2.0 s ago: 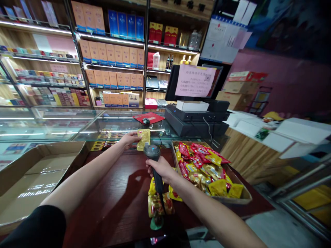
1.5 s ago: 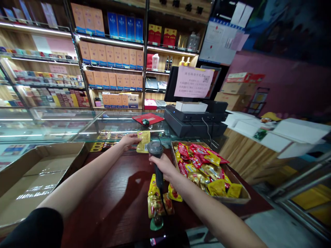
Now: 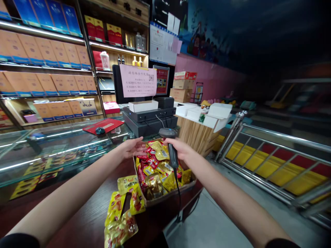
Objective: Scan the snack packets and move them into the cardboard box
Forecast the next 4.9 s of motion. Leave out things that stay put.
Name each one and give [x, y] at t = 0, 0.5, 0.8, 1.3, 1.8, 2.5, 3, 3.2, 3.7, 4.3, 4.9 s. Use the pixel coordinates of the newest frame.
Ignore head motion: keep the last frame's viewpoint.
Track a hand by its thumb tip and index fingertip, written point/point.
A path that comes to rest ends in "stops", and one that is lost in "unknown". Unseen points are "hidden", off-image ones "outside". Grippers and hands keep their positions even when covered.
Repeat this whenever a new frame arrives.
gray handheld barcode scanner: [171, 145] [136, 170] [126, 200] [121, 200] [107, 194] [103, 197] [103, 196] [111, 180] [147, 152] [180, 154] [165, 158]
bright yellow snack packet: [115, 207] [115, 207] [115, 207] [111, 201] [98, 191] [98, 162] [98, 162] [101, 166] [134, 149] [162, 154] [157, 169]
left hand: [143, 138]/[146, 142] [108, 161]/[111, 164] [96, 192]/[101, 197] [99, 194]/[104, 196] [95, 191]/[95, 186] [96, 161]/[95, 158] [96, 161]/[96, 159] [98, 164]/[100, 161] [122, 135]/[134, 144] [149, 133]/[158, 142] [125, 143]/[135, 151]
right hand: [163, 144]/[163, 141] [128, 168]/[126, 164] [116, 201]/[116, 197] [111, 198]/[111, 195] [96, 197]/[95, 192] [91, 200]/[93, 197] [91, 196]/[93, 194] [101, 182]/[102, 177] [139, 150]/[139, 147] [171, 152]/[171, 149] [157, 157]/[156, 153]

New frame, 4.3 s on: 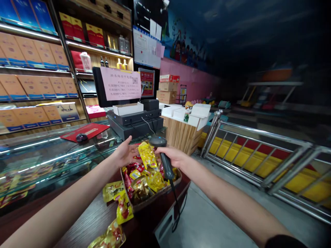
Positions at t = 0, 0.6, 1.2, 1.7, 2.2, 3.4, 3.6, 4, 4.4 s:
gray handheld barcode scanner: [163, 154] [149, 160] [124, 234] [111, 225] [106, 202] [90, 211] stops
bright yellow snack packet: [147, 156] [143, 171] stops
gold foil snack packet: [109, 238] [109, 238] [109, 238] [98, 222] [77, 201] [83, 176] stops
small green-wrapped snack: outside outside outside [84, 247] [76, 232] stops
left hand: [133, 136]/[143, 144] [107, 149]/[119, 156] [75, 238]/[89, 223] [86, 241]/[95, 220] [80, 196]/[84, 197] [82, 170]/[83, 169] stops
right hand: [155, 153]/[154, 150] [140, 160]/[139, 156] [113, 243]/[110, 228] [100, 232]/[98, 218] [95, 205]/[96, 196] [73, 215]/[78, 213] unknown

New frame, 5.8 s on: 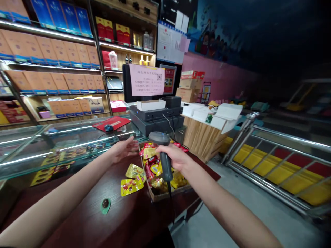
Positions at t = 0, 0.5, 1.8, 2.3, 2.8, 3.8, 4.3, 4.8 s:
gray handheld barcode scanner: [163, 152] [133, 192] [133, 182] [127, 183] [115, 197] [141, 163] [176, 146] [157, 158]
bright yellow snack packet: [131, 185] [129, 185] [120, 182] [119, 166] [113, 155] [130, 158] [166, 146] hidden
left hand: [135, 138]/[139, 143] [122, 188]/[128, 178] [117, 188]/[118, 182] [118, 165]/[118, 165] [114, 153]/[113, 152] [129, 148]/[129, 154] [153, 132]/[162, 142] [122, 147]/[130, 152]
right hand: [156, 152]/[155, 148] [125, 190]/[125, 180] [127, 183]/[125, 174] [121, 183]/[120, 181] [101, 198]/[104, 198] [134, 159]/[134, 155] [170, 143]/[170, 142] unknown

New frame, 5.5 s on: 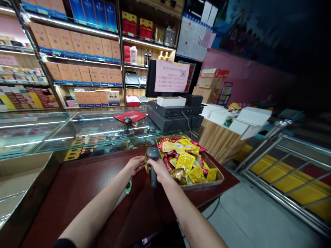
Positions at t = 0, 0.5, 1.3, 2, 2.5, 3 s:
gray handheld barcode scanner: [153, 164] [156, 163] [148, 180] [147, 182] [165, 167] [207, 148]
pale yellow snack packet: [147, 163] [142, 160] [134, 148] [136, 148] [150, 154] hidden
left hand: [146, 156]/[145, 157] [143, 160]/[139, 151] [135, 144]/[134, 142] [138, 144]/[137, 143] [149, 146]/[150, 146] unknown
right hand: [148, 161]/[147, 159] [150, 158]/[152, 156] [137, 176]/[139, 179] [136, 178]/[139, 182] [157, 165]/[156, 158] [200, 145]/[197, 141]

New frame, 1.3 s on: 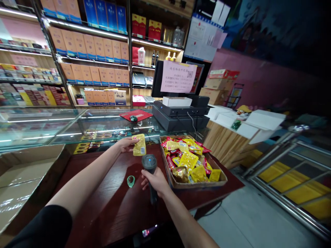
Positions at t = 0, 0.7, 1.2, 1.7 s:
gray handheld barcode scanner: [151, 175] [150, 176] [168, 164] [210, 148]
pale yellow snack packet: [139, 145] [141, 145] [154, 151] hidden
left hand: [140, 141]/[139, 139] [142, 141]/[141, 140] [153, 144]/[154, 144] unknown
right hand: [141, 170]/[143, 173] [140, 171]/[142, 176] [160, 161]/[160, 155] [203, 145]/[200, 141]

